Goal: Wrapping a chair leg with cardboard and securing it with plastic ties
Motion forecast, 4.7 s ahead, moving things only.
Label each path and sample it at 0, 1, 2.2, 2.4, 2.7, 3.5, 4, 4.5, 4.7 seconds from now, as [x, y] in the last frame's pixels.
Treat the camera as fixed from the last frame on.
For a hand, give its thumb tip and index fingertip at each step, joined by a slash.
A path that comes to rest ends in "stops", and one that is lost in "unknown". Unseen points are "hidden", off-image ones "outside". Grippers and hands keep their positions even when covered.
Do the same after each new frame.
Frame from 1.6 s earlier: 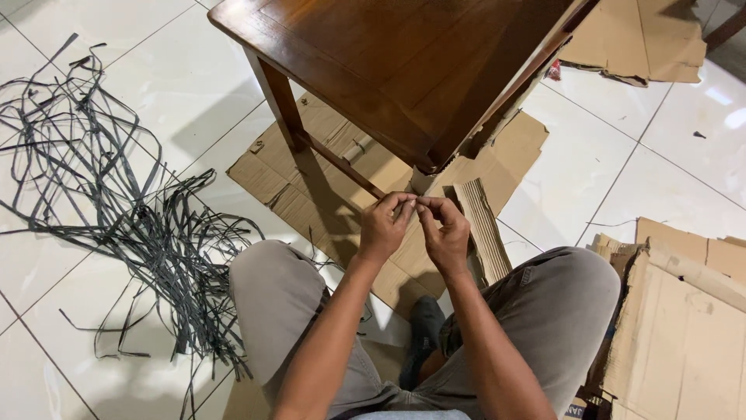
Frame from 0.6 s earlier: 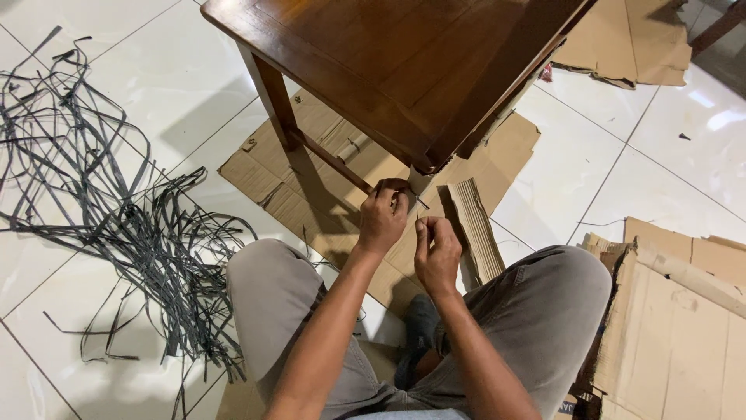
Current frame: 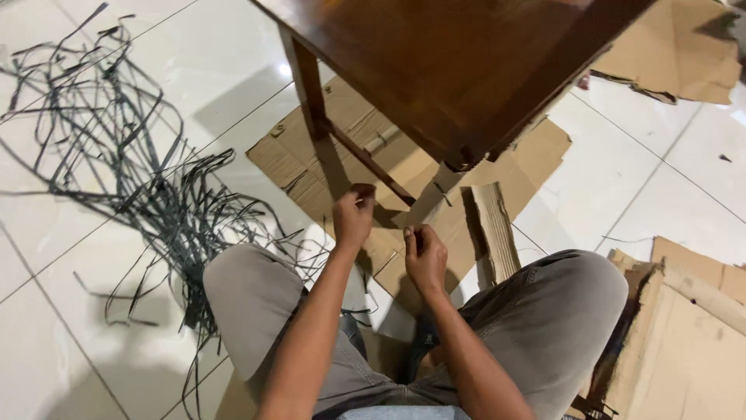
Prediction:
short black plastic tie: hidden [330, 253] [352, 233] [360, 234] [373, 230] [422, 225] [441, 218] [446, 214] [441, 210]
left hand: [371, 198]/[371, 194] [294, 261]/[295, 252] [319, 209]/[318, 209] [326, 208]/[326, 209] [363, 219]/[358, 220] [388, 207]/[384, 211] [420, 193]/[427, 174] [414, 198]/[417, 201] [410, 208]/[410, 208]
right hand: [409, 232]/[409, 236] [359, 280]/[357, 267] [386, 261]/[384, 253] [396, 265]/[392, 258] [398, 244]/[398, 233] [460, 229]/[468, 236] [448, 187]/[448, 185] [450, 196]/[451, 204] [453, 203]/[451, 209]

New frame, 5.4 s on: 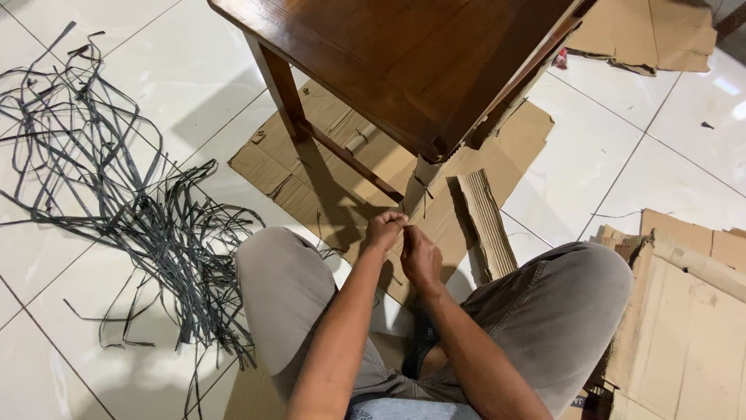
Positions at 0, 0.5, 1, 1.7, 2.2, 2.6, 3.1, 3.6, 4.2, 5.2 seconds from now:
left hand: [407, 219]/[404, 219] [406, 226]/[403, 224] [402, 235]/[402, 230] [392, 230]/[398, 227] [398, 218]/[398, 217] [393, 211]/[401, 214] [395, 208]/[399, 213] [402, 227]/[400, 228] [380, 206]/[382, 210] [375, 198]/[377, 208]
right hand: [408, 239]/[405, 233] [413, 241]/[409, 231] [405, 217]/[409, 216] [403, 224]/[404, 219] [402, 222]/[405, 224] [407, 221]/[405, 226] [406, 221]/[408, 225] [408, 224]/[409, 224] [415, 220]/[418, 224] [418, 223]/[418, 217]

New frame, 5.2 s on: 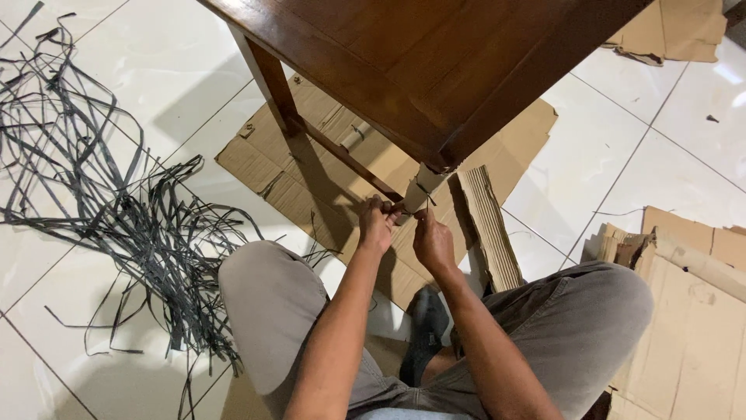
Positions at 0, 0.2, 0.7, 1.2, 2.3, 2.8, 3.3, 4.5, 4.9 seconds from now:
short black plastic tie: [404, 210] [406, 212] [407, 219] [410, 215] [414, 218] [415, 219] [418, 217] [413, 213] [409, 209]
left hand: [376, 196]/[378, 206] [374, 194]/[377, 203] [398, 213]/[402, 217] [399, 207]/[404, 214] [411, 214]/[409, 218] [408, 218]/[407, 219] [410, 218]/[409, 219] [391, 196]/[391, 197] [368, 202]/[366, 203]
right hand: [421, 223]/[420, 217] [421, 227]/[419, 222] [416, 221]/[413, 215] [411, 224]/[413, 221] [418, 223]/[420, 222] [415, 224]/[415, 223] [416, 229]/[415, 225] [434, 228]/[436, 231] [435, 234]/[434, 236]

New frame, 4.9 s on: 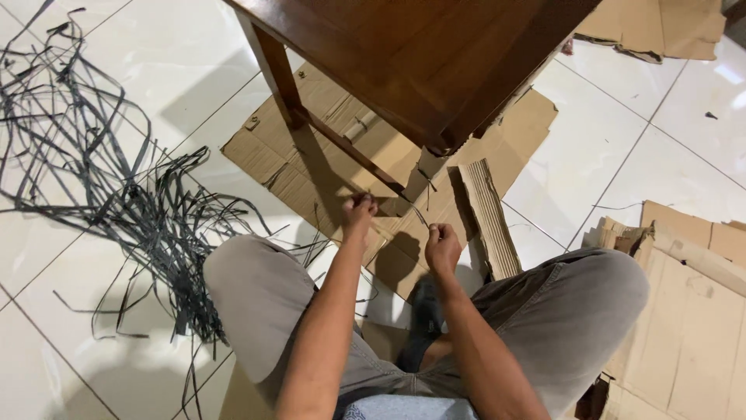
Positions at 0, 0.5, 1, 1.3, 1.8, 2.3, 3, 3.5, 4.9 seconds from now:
thin dark plastic tie: hidden hidden [313, 250] [316, 251] [320, 246] [330, 237] [412, 244] [440, 228] [413, 215]
left hand: [368, 196]/[365, 198] [306, 226]/[308, 221] [280, 259]/[283, 249] [313, 281]/[308, 264] [303, 244]/[301, 239] [330, 241]/[319, 233] [405, 259]/[405, 250] [404, 211]/[399, 206] [395, 217]/[395, 215]
right hand: [434, 228]/[433, 230] [381, 246]/[381, 243] [343, 258]/[344, 256] [340, 260]/[341, 258] [343, 257]/[344, 255] [340, 234]/[339, 237] [424, 228]/[423, 233] [454, 209]/[452, 215] [434, 214]/[431, 218]

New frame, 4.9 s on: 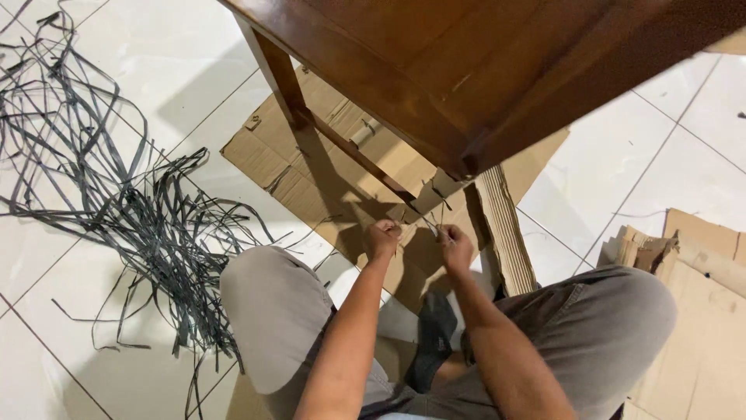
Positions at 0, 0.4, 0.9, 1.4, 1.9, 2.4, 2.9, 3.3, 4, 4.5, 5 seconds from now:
thin dark plastic tie: [417, 228] [408, 241] [406, 239] [408, 231] [406, 231] [405, 227] [407, 227] [408, 226] [405, 229] [406, 227] [409, 224]
left hand: [398, 229]/[398, 226] [406, 233]/[405, 228] [407, 236]/[405, 234] [406, 238]/[403, 235] [398, 241]/[401, 235] [398, 232]/[398, 230] [403, 222]/[402, 220] [406, 223]/[404, 225] [399, 235]/[399, 237] [387, 228]/[389, 235] [387, 226]/[384, 233]
right hand: [439, 228]/[436, 231] [412, 250]/[410, 252] [406, 256]/[404, 255] [420, 239]/[418, 237] [415, 234]/[414, 232] [410, 236]/[409, 236] [408, 232]/[414, 237] [412, 237]/[410, 233] [410, 238]/[409, 232] [428, 234]/[426, 231] [439, 235]/[437, 231]

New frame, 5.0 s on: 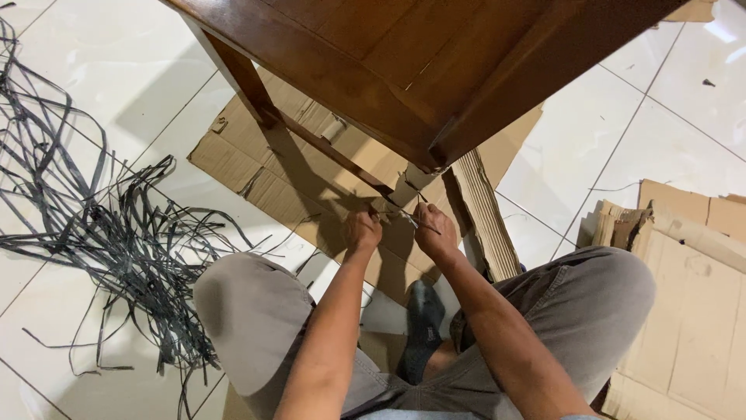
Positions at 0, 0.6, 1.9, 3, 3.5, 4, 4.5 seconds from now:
left hand: [372, 217]/[370, 224] [384, 229]/[386, 222] [387, 232]/[391, 232] [396, 215]/[391, 219] [400, 211]/[393, 218] [398, 217]/[395, 218] [396, 221]/[397, 217]
right hand: [423, 222]/[421, 218] [410, 237]/[411, 238] [399, 221]/[403, 220] [401, 225]/[403, 221] [404, 221]/[405, 218] [403, 228]/[399, 221] [401, 224]/[399, 222]

